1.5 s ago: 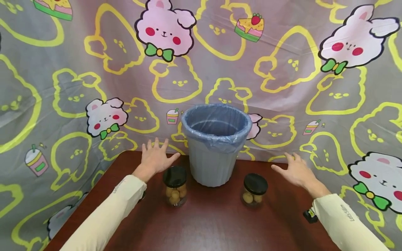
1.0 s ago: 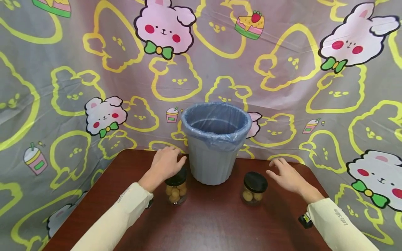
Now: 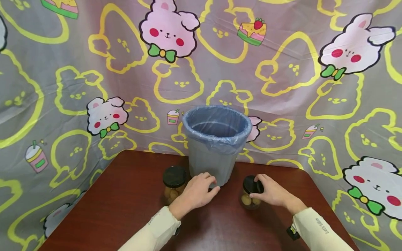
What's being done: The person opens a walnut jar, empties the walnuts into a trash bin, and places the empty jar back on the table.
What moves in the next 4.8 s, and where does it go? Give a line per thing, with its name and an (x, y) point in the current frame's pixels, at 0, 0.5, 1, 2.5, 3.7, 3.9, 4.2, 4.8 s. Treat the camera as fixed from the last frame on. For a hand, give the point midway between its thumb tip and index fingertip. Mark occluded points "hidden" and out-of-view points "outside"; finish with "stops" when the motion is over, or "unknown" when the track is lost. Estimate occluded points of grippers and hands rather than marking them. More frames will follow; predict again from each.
clear plastic jar: (251, 197) (250, 197) (246, 199) (228, 201) (224, 200) stops
black jar lid: (253, 185) (252, 185) (250, 187) (238, 189) (236, 192) stops
bunch of walnuts: (249, 199) (249, 200) (244, 202) (227, 203) (222, 202) stops
left hand: (218, 188) (216, 198) (215, 200) (226, 203) (222, 203) stops
right hand: (253, 190) (254, 191) (252, 193) (239, 196) (235, 197) (236, 197) stops

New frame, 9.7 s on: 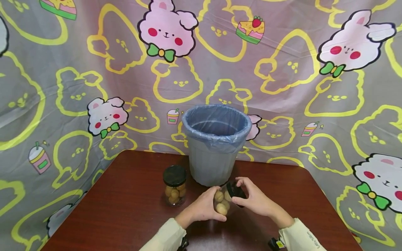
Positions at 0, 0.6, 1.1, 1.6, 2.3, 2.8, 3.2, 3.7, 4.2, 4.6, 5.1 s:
clear plastic jar: (225, 199) (225, 199) (225, 199) (224, 199) (223, 199) (223, 199) (223, 199) (223, 199) (222, 198) (221, 196) (220, 193)
black jar lid: (237, 192) (237, 192) (238, 192) (237, 191) (236, 190) (237, 191) (239, 191) (239, 190) (242, 190) (247, 189) (253, 188)
bunch of walnuts: (222, 202) (221, 202) (222, 202) (222, 201) (221, 201) (221, 201) (221, 202) (220, 202) (219, 201) (217, 198) (216, 196)
left hand: (224, 204) (224, 204) (224, 204) (223, 202) (222, 203) (223, 203) (222, 204) (222, 203) (220, 202) (218, 200) (217, 198)
right hand: (235, 193) (235, 194) (235, 193) (234, 191) (233, 189) (233, 190) (234, 191) (235, 190) (238, 189) (243, 188) (249, 188)

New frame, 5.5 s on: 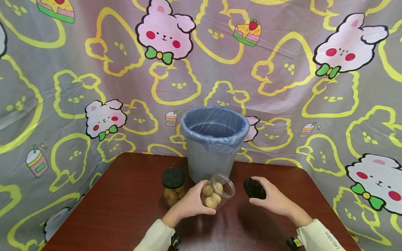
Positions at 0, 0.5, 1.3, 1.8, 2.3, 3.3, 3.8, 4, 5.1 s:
black jar lid: (254, 189) (258, 188) (262, 187) (264, 186) (267, 185) stops
right hand: (250, 189) (255, 187) (260, 186) (262, 186) (265, 186) (267, 183) stops

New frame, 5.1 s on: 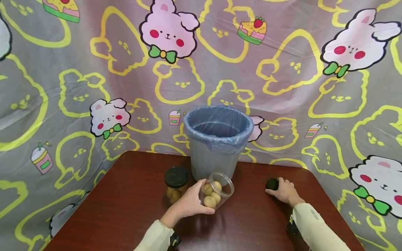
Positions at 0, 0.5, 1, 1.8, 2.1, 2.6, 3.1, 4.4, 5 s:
clear plastic jar: (215, 192) (215, 192) (215, 192) (213, 187) (210, 179) (196, 161) (181, 142) (185, 118) (190, 114)
bunch of walnuts: (211, 195) (211, 194) (211, 195) (209, 190) (205, 182) (191, 164) (177, 146) (180, 123) (183, 119)
left hand: (212, 196) (212, 196) (212, 197) (210, 191) (206, 184) (193, 166) (178, 147) (179, 123) (184, 119)
right hand: (273, 186) (272, 187) (272, 187) (274, 180) (273, 172) (270, 160) (266, 145) (248, 124) (248, 124)

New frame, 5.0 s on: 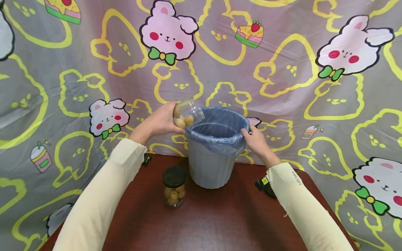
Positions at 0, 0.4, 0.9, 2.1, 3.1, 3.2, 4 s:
clear plastic jar: (188, 114) (190, 114) (191, 112) (195, 113) (198, 113) stops
bunch of walnuts: (182, 119) (184, 120) (185, 118) (193, 118) hidden hidden hidden
left hand: (183, 120) (183, 120) (182, 117) (185, 110) (187, 103) (188, 102) (193, 102)

